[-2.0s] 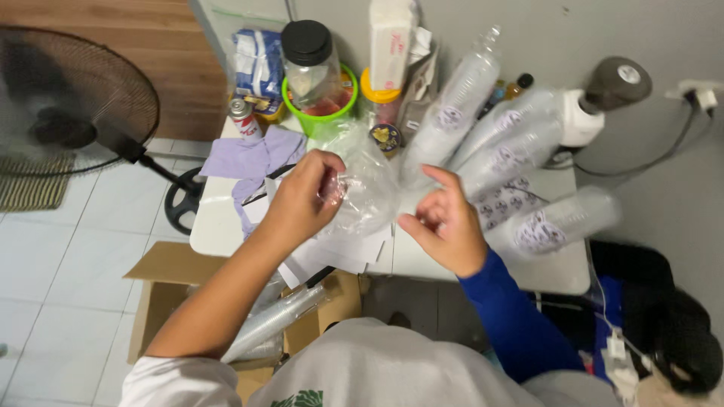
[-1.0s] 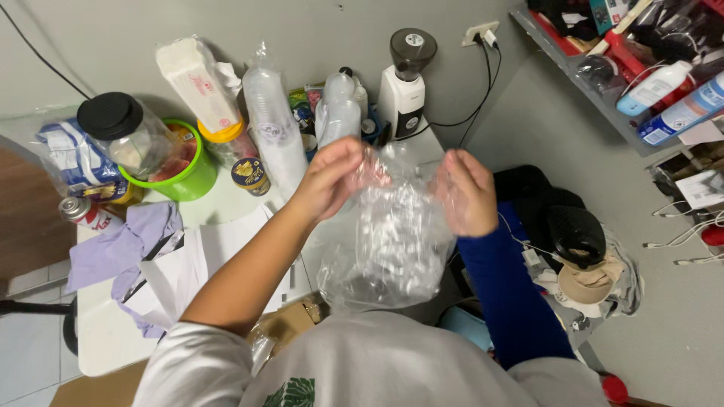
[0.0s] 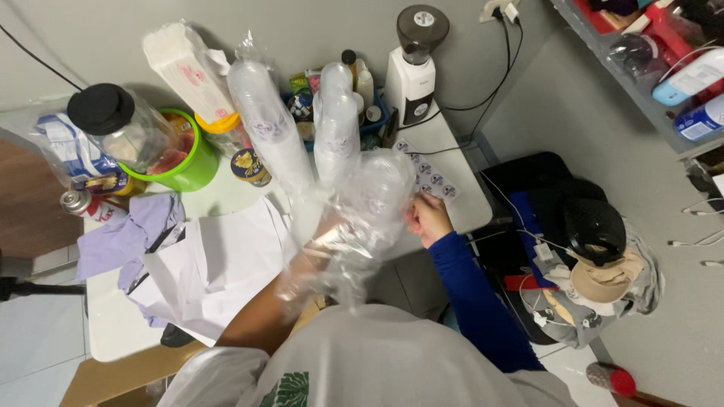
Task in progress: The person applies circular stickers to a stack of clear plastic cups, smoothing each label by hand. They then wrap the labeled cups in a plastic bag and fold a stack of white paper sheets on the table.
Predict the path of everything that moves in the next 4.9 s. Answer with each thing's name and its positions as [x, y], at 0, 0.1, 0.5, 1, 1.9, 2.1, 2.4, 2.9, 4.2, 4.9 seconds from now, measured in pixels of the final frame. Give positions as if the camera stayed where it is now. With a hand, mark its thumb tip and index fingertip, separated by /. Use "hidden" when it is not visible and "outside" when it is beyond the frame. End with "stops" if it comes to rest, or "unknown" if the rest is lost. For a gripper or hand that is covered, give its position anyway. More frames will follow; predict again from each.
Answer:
clear plastic bag: [339, 232] [335, 228] [330, 225] [323, 217] [317, 192] [309, 189] [311, 195] [301, 199] [322, 257] [367, 236]
stack of clear plastic cups: [376, 194] [376, 194] [376, 194] [376, 194] [376, 194] [376, 194] [376, 194] [376, 194] [363, 214] [386, 203]
left hand: [364, 207]/[372, 203] [367, 204]/[375, 203] [348, 208]/[355, 208] [353, 213]/[359, 213] [338, 193]/[343, 196] [340, 191]/[343, 194] [346, 198]/[348, 199] [353, 214]/[355, 216] [342, 254]/[330, 243] [379, 244]/[369, 228]
right hand: [414, 200]/[413, 206] [412, 203]/[412, 208] [414, 207]/[411, 213] [406, 205]/[403, 210] [407, 195]/[405, 197] [404, 195]/[400, 201] [401, 196]/[395, 203] [401, 206]/[402, 206] [408, 211]/[406, 204] [394, 219]/[387, 210]

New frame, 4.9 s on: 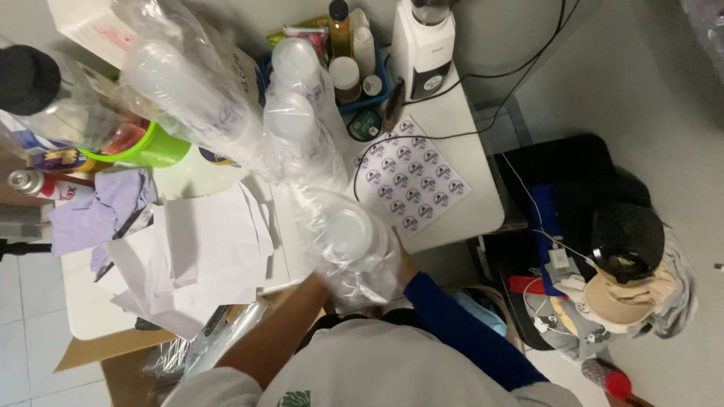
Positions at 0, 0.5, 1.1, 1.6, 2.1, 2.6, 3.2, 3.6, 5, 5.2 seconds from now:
clear plastic bag: [348, 243] [367, 282] [383, 265] [278, 284] [188, 384] outside outside outside outside outside
stack of clear plastic cups: [353, 243] [358, 297] [354, 317] [217, 368] outside outside outside outside outside hidden
left hand: [364, 250]/[356, 228] [366, 241]/[361, 218] [386, 220]/outside [301, 313]/[251, 235] [166, 319]/[154, 282] outside outside outside outside outside
right hand: [378, 234]/[375, 217] [374, 223]/[380, 203] [512, 292]/[572, 83] [313, 253]/[327, 177] [168, 268]/[198, 259] [222, 361]/[171, 303] outside [90, 372]/[97, 321] outside outside

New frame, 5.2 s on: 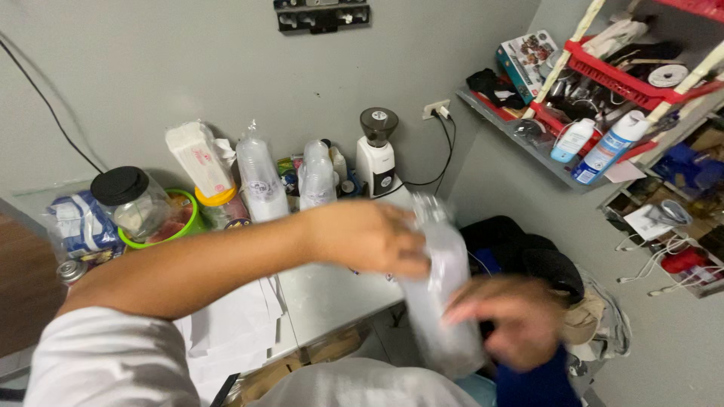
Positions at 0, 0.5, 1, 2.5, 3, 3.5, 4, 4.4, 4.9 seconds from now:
clear plastic bag: [439, 288] [375, 284] [333, 254] [334, 237] [329, 236] [331, 246] stops
stack of clear plastic cups: [439, 294] [375, 289] [333, 258] [334, 240] [330, 239] [331, 248] stops
left hand: [397, 269]/[417, 267] [355, 268]/[369, 266] [311, 219]/[314, 213] [329, 197]/[326, 192] [324, 199]/[318, 178] [322, 201]/[319, 195] [325, 205]/[326, 202] [325, 202]/[322, 199] [315, 202]/[322, 208]
right hand: [487, 342]/[451, 310] [395, 236]/[388, 232] [319, 237]/[321, 208] [337, 197]/[347, 174] [331, 198]/[338, 173] [332, 200]/[339, 179] [333, 200]/[334, 195] [337, 198]/[340, 197] [329, 203]/[330, 200]

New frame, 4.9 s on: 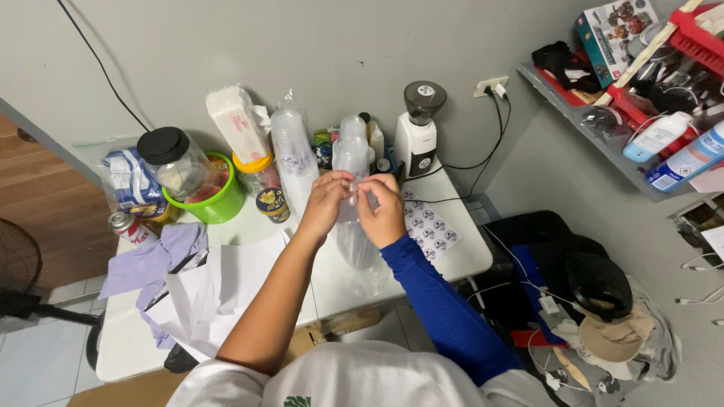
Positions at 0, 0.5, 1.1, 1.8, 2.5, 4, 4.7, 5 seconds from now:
clear plastic bag: [355, 232] [350, 230] [354, 233] [359, 228] [375, 222] [172, 192] [201, 155] [216, 176]
stack of clear plastic cups: [355, 235] [350, 233] [354, 235] [359, 230] [376, 227] [175, 194] [202, 156] [216, 174]
left hand: [346, 188]/[352, 194] [349, 188]/[345, 189] [342, 186]/[350, 186] [349, 192]/[352, 195] [363, 203]/[365, 186] [224, 211]/[212, 210] [235, 186]/[197, 176] [214, 226]/[166, 217]
right hand: [361, 191]/[362, 188] [356, 192]/[359, 189] [354, 197]/[356, 181] [364, 197]/[368, 191] [375, 196]/[379, 192] [309, 275]/[299, 272] [332, 310]/[336, 297] [304, 270]/[321, 255]

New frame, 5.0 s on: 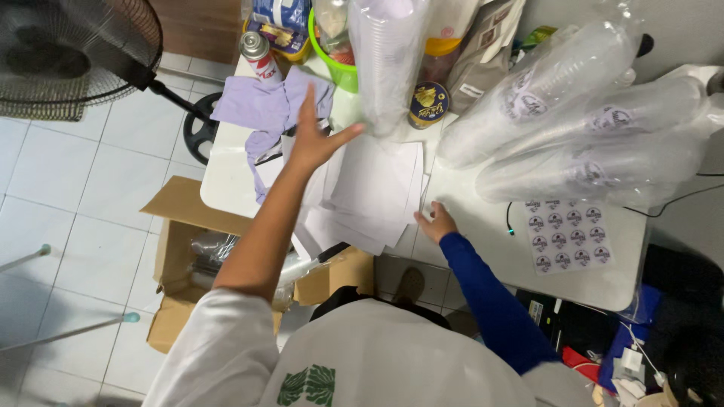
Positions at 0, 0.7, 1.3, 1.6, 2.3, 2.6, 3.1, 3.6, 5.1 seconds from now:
stack of white paper sheets: [362, 192] [351, 211] [372, 236] [372, 230] [352, 217] [350, 227] [409, 222] [429, 263] [515, 229]
left hand: [358, 132]/[307, 88] [335, 204]/[302, 180] [341, 232]/[337, 220] [352, 234]/[349, 233] [290, 216]/[282, 204] [308, 221]/[313, 214] [292, 213]/[281, 210] [401, 229]/[406, 223] [459, 226]/[451, 215]
right hand: [412, 212]/[433, 201] [396, 227]/[397, 220] [411, 247]/[430, 231] [407, 224]/[412, 202] [404, 206]/[407, 200] [379, 207]/[382, 201] [457, 213]/[466, 178] [501, 248]/[499, 240] [521, 247]/[528, 234]

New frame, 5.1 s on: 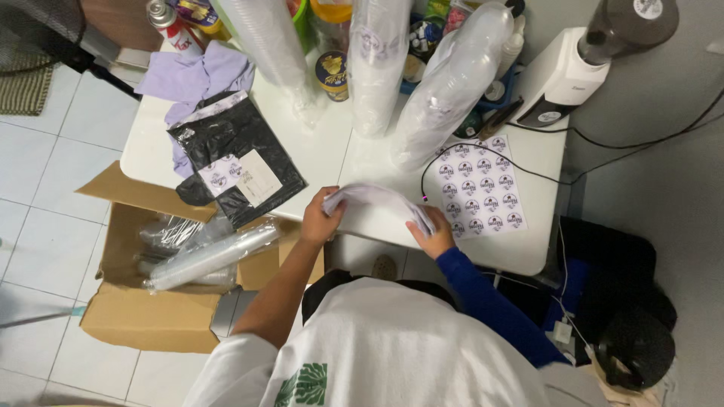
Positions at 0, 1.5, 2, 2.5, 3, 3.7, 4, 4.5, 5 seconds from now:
stack of white paper sheets: [379, 201] [367, 212] [375, 210] [380, 212] [385, 201] [388, 198] [380, 201] [384, 194] [404, 185]
left hand: [344, 201]/[339, 191] [350, 233]/[351, 212] [351, 224]/[350, 209] [360, 231]/[362, 207] [373, 220]/[377, 205] [385, 225]/[387, 210] [383, 217]/[386, 208] [362, 206]/[373, 187] [405, 203]/[400, 178]
right hand: [410, 224]/[417, 210] [385, 213]/[397, 177] [417, 201]/[426, 169] [404, 235]/[411, 196] [402, 205]/[407, 171] [407, 193]/[424, 159] [403, 190]/[404, 160] [381, 198]/[395, 171] [394, 197]/[409, 158]

